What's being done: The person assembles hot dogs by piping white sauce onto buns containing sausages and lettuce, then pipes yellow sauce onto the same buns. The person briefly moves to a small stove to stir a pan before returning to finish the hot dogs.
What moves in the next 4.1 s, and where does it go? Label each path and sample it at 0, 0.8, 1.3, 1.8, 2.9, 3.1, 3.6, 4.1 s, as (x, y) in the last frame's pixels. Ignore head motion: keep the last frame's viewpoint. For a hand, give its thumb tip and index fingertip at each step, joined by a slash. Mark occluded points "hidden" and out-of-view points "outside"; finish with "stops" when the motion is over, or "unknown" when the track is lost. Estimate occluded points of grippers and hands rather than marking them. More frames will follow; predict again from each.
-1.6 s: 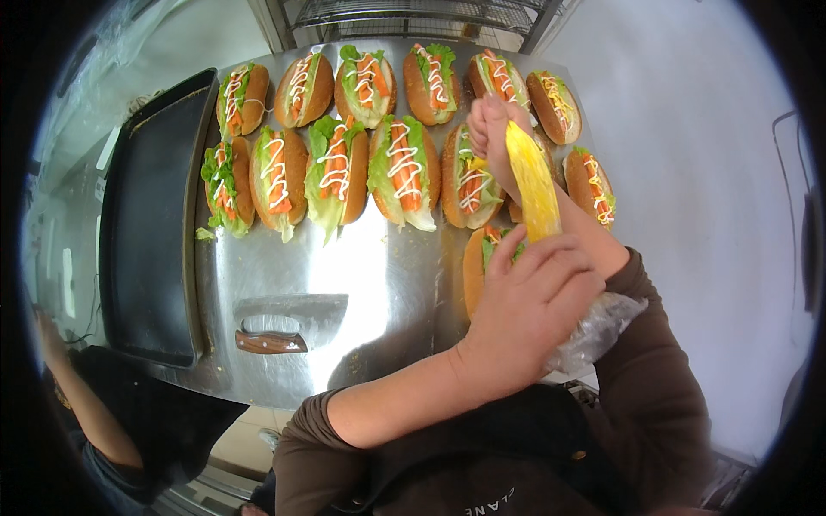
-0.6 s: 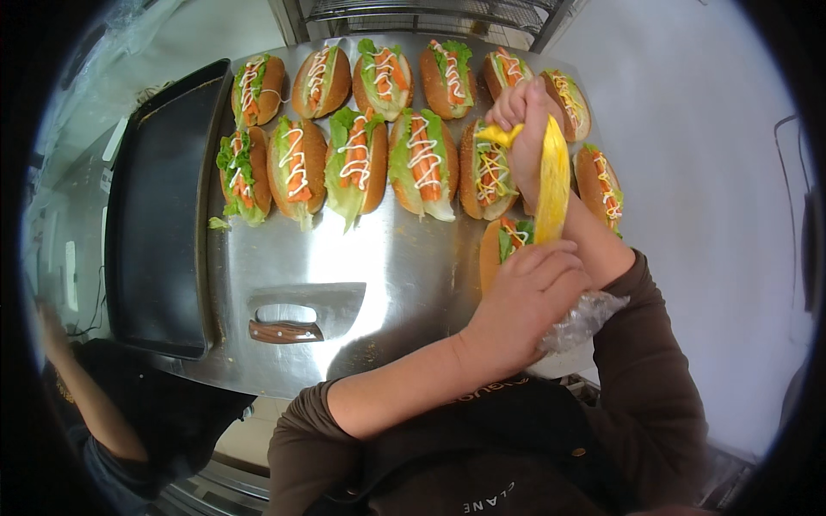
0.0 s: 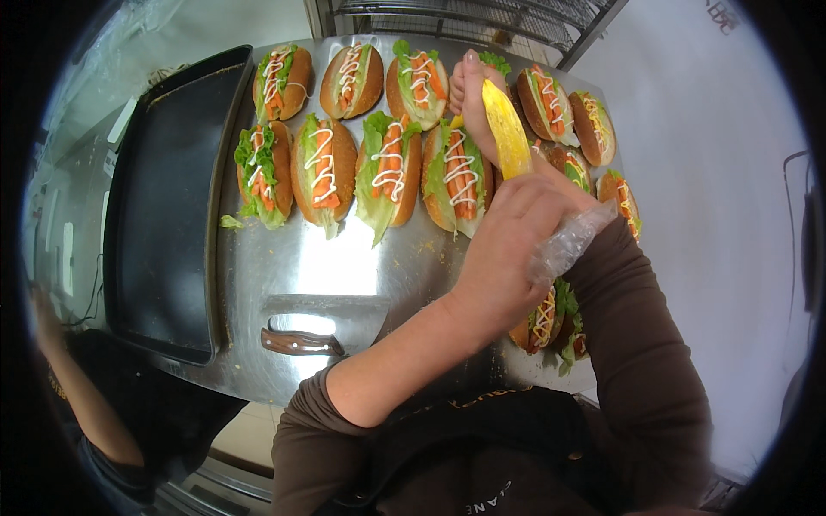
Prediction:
piping bag of yellow sauce: (507, 133) (544, 204) (544, 224) (525, 214) (314, 92) (249, 254) (473, 258) (457, 166)
left hand: (550, 244)/(576, 213) (574, 331)/(598, 301) (578, 352)/(592, 331) (561, 352)/(586, 318) (270, 215)/(243, 158) (356, 258)/(331, 197) (513, 408)/(544, 401) (485, 305)/(503, 291)
right hand: (472, 52)/(470, 92) (495, 101)/(500, 147) (494, 125)/(496, 174) (489, 111)/(486, 154) (283, 174)/(297, 132) (266, 164)/(283, 152) (440, 104)/(413, 144) (451, 69)/(430, 69)

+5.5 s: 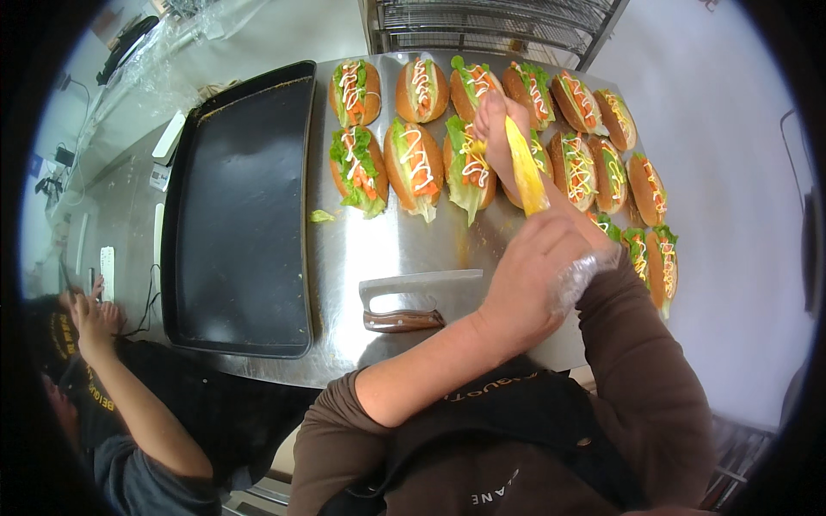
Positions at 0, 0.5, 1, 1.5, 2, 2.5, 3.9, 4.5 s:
piping bag of yellow sauce: (524, 168) (535, 200) (524, 177) (438, 136) (458, 149) (449, 149) (483, 196) (484, 206)
left hand: (579, 273)/(592, 254) (583, 306)/(601, 288) (556, 291)/(578, 262) (499, 220)/(515, 193) (522, 249)/(526, 226) (515, 242)/(519, 226) (548, 321)/(548, 298) (547, 324)/(549, 303)
right hand: (492, 93)/(491, 128) (498, 119)/(496, 154) (511, 86)/(496, 120) (415, 68)/(416, 103) (430, 75)/(429, 110) (419, 73)/(418, 108) (436, 111)/(441, 149) (453, 113)/(445, 150)

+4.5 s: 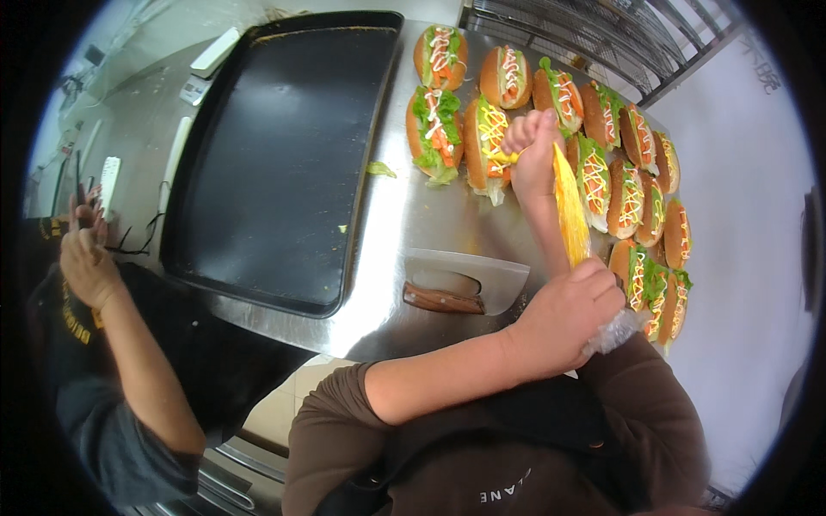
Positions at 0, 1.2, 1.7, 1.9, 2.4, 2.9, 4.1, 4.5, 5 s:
piping bag of yellow sauce: (569, 206) (568, 230) (544, 183) (503, 127) (491, 115) (502, 137) (497, 148) (510, 175) (528, 132)
left hand: (602, 331)/(612, 312) (599, 344)/(610, 335) (567, 315)/(587, 305) (536, 247)/(553, 236) (526, 215)/(546, 202) (550, 264)/(558, 244) (572, 299)/(569, 276) (578, 351)/(590, 316) (561, 253)/(568, 232)
right hand: (555, 110)/(534, 142) (543, 146)/(523, 176) (541, 74)/(514, 105) (500, 37)/(481, 72) (474, 39)/(466, 76) (478, 50)/(471, 92) (465, 56)/(457, 95) (470, 77)/(464, 120) (529, 47)/(507, 74)

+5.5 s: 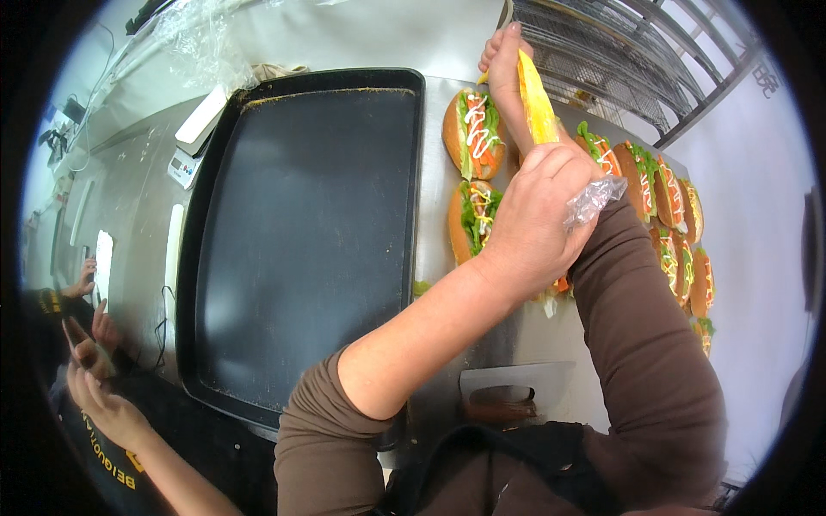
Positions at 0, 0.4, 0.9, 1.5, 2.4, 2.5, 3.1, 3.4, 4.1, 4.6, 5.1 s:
piping bag of yellow sauce: (536, 101) (544, 123) (551, 151) (542, 172) (594, 129) (591, 128) (601, 149) (613, 173) (621, 210) (667, 120) (699, 205)
left hand: (595, 204)/(598, 186) (602, 225)/(607, 211) (616, 268)/(622, 252) (610, 299)/(620, 279) (629, 212)/(636, 205) (628, 207)/(634, 201) (641, 248)/(650, 237) (651, 286)/(666, 269) (654, 321)/(670, 305) (729, 105)/(726, 132) (728, 287)/(734, 281)
right hand: (516, 24)/(503, 55) (509, 40)/(502, 78) (503, 54)/(496, 92) (492, 77)/(488, 117) (581, 58)/(567, 83) (575, 58)/(562, 84) (576, 68)/(563, 96) (583, 81)/(569, 114) (591, 110)/(578, 144) (603, 106)/(610, 84) (667, 120)/(647, 138)

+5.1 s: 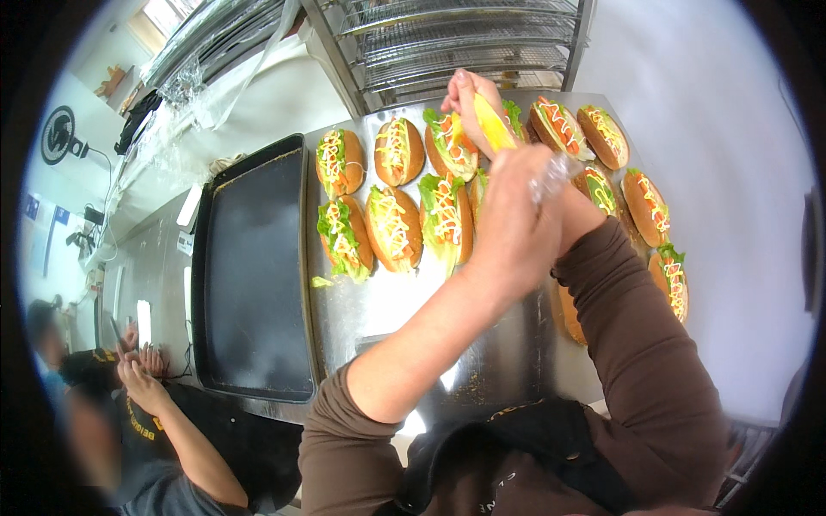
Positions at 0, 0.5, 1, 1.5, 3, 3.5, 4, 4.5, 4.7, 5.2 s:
piping bag of yellow sauce: (494, 125) (489, 127) (473, 119) (477, 126) (489, 143) (494, 163) (432, 74) (526, 105) (549, 118) (527, 111)
left hand: (553, 189)/(558, 178) (532, 187)/(540, 172) (514, 167)/(517, 154) (521, 171)/(526, 172) (533, 203)/(534, 199) (547, 229)/(549, 222) (446, 82)/(462, 96) (577, 164)/(582, 150) (590, 181)/(602, 168) (565, 155)/(570, 147)
right hand: (454, 69)/(448, 96) (465, 63)/(457, 87) (452, 66)/(450, 92) (448, 65)/(450, 91) (451, 81)/(459, 110) (451, 102)/(460, 134) (434, 104)/(433, 106) (503, 49)/(493, 76) (530, 52)/(520, 78) (509, 55)/(500, 78)

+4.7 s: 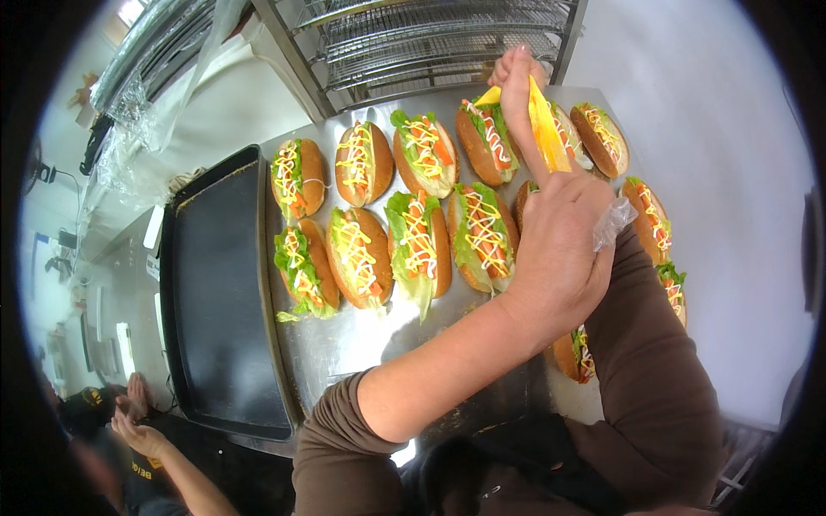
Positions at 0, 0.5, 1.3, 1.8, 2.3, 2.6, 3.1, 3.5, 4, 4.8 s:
piping bag of yellow sauce: (546, 128) (517, 115) (524, 125) (538, 137) (545, 155) (558, 174) (561, 182) (592, 118) (605, 132) (624, 174)
left hand: (598, 220)/(616, 205) (567, 181)/(574, 171) (577, 191)/(581, 182) (585, 201)/(589, 197) (602, 241)/(607, 241) (613, 266)/(619, 264) (620, 273)/(631, 269) (630, 189)/(631, 187) (643, 200)/(651, 196) (666, 258)/(677, 250)
right hand: (522, 42)/(508, 73) (495, 45)/(483, 72) (499, 47)/(489, 74) (507, 56)/(502, 84) (501, 68)/(501, 103) (510, 80)/(509, 115) (519, 85)/(512, 122) (572, 47)/(565, 72) (571, 53)/(567, 80) (583, 85)/(581, 115)

